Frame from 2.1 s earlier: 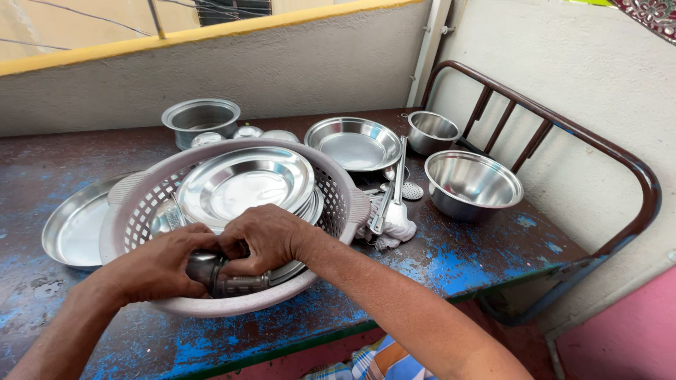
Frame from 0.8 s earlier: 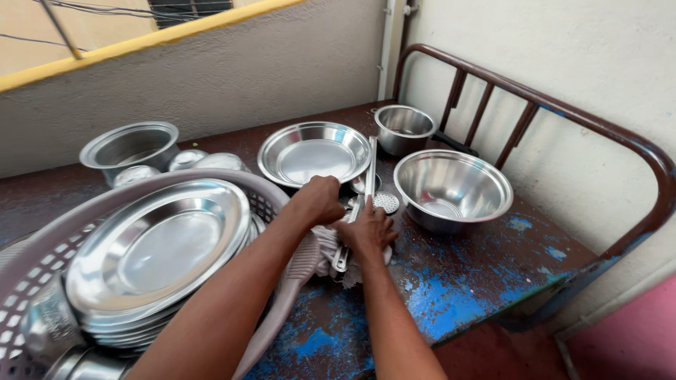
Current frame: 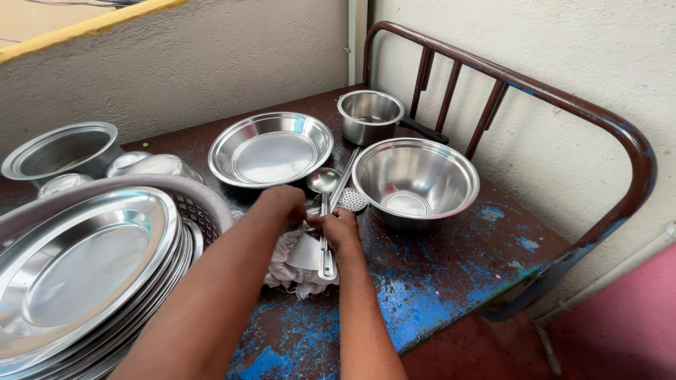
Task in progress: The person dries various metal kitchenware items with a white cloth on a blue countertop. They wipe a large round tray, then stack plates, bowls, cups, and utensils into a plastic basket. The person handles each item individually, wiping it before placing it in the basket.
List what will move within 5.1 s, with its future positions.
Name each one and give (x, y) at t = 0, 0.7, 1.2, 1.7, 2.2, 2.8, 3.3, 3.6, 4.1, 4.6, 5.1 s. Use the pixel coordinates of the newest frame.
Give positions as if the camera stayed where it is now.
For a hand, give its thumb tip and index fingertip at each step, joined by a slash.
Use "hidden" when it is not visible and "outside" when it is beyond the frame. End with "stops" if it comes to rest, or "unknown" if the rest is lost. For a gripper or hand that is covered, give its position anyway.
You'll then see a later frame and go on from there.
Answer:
perforated steel skimmer with small spoon: (340, 202) (296, 216) (172, 172) (103, 285) outside outside outside outside outside outside outside
steel ladle: (325, 220) (305, 233) (306, 215) (177, 147) outside (181, 161) (169, 206) (190, 218) (174, 234) (141, 248) outside
long steel spatula: (338, 195) (313, 224) (324, 197) (158, 72) outside (195, 119) (217, 144) (239, 148) (218, 155) (178, 158) (99, 157)
left hand: (295, 224)/(294, 213) (254, 214)/(251, 207) (119, 212)/(129, 228) (68, 321)/(77, 310) outside outside outside (29, 367)/(48, 378) outside (143, 305)/(148, 273) outside
right hand: (309, 219)/(314, 217) (290, 228)/(285, 228) (285, 223)/(286, 217) (185, 218)/(198, 169) outside (136, 223)/(171, 188) (125, 234)/(172, 202) (131, 256)/(195, 210) (113, 238)/(198, 198) (119, 208)/(129, 197) (21, 221)/(64, 217)

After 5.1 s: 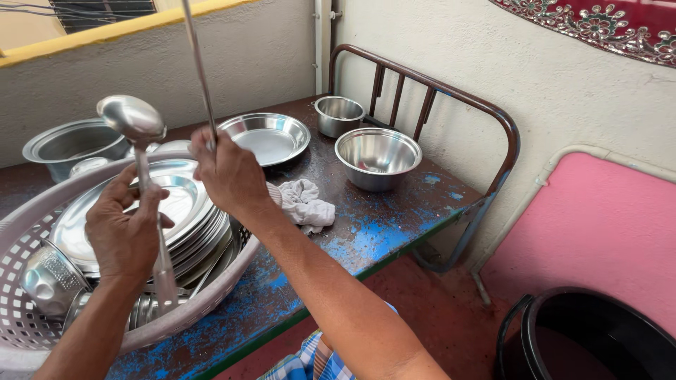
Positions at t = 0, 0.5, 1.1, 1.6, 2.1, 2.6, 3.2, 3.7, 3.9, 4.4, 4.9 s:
steel ladle: (148, 195) outside (89, 207) (31, 186) outside (47, 239) (83, 132) (187, 108) (208, 137) (237, 171) (223, 148)
long steel spatula: (208, 111) (129, 228) (192, 233) (157, 219) (167, 168) (186, 64) (116, 94) (221, 114) (248, 142) (254, 169) (242, 133)
left hand: (154, 184)/(142, 166) outside (105, 232)/(109, 203) (57, 218)/(55, 189) (62, 192)/(77, 174) (76, 200)/(94, 191) (140, 146)/(165, 154) (206, 133)/(209, 140) (225, 160)/(228, 173) (225, 218)/(224, 216) (228, 221)/(216, 220)
right hand: (194, 134)/(196, 142) (181, 216)/(186, 206) (171, 242)/(141, 249) (157, 204)/(157, 215) (187, 149)/(180, 160) (197, 97)/(188, 80) (170, 165)/(155, 152) (210, 145)/(205, 119) (226, 176)/(245, 144) (249, 168)/(273, 154) (215, 133)/(230, 120)

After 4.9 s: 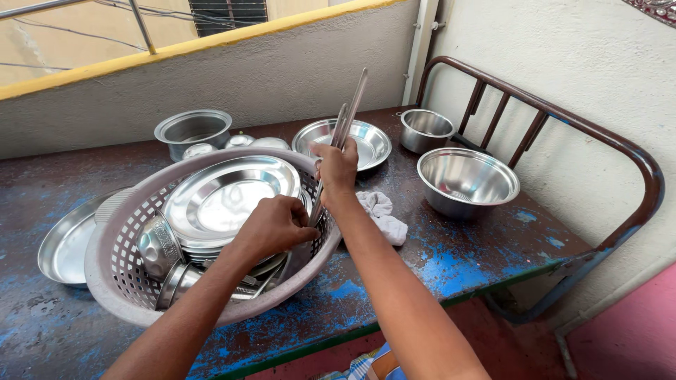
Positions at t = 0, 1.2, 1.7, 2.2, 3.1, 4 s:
steel ladle: (328, 169) (323, 198) stops
long steel spatula: (338, 148) (334, 188) stops
white wiping cloth: (380, 216) (380, 216) (380, 216) (379, 198) (333, 148) (379, 255)
left hand: (314, 236)/(302, 232) (291, 200)/(297, 192) (250, 191)/(253, 185) (258, 193)/(251, 184) (310, 137)/(337, 124) (194, 239)/(191, 220)
right hand: (314, 146)/(329, 134) (304, 180)/(327, 146) (362, 193)/(378, 177) (408, 175)/(407, 177) (335, 145)/(362, 98) (415, 175)/(417, 179)

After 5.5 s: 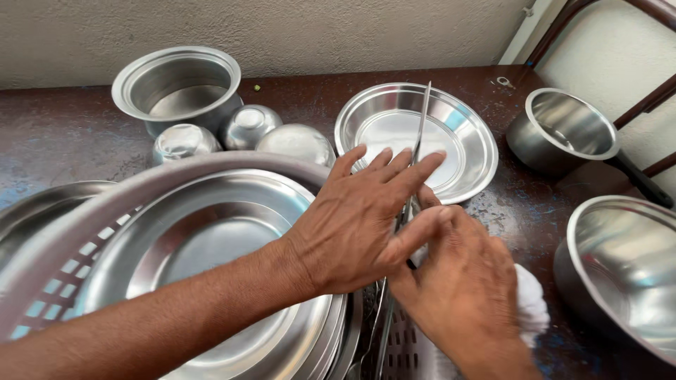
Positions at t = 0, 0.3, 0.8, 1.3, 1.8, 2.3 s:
white wiping cloth: (526, 304) (495, 289) (524, 351) outside outside outside
left hand: (438, 221)/(428, 156) (315, 193)/(290, 149) (136, 323)/(66, 271) outside/(290, 360) outside unknown
right hand: (383, 256)/(434, 202) (346, 239)/(403, 199) (364, 277)/(418, 254) outside outside outside

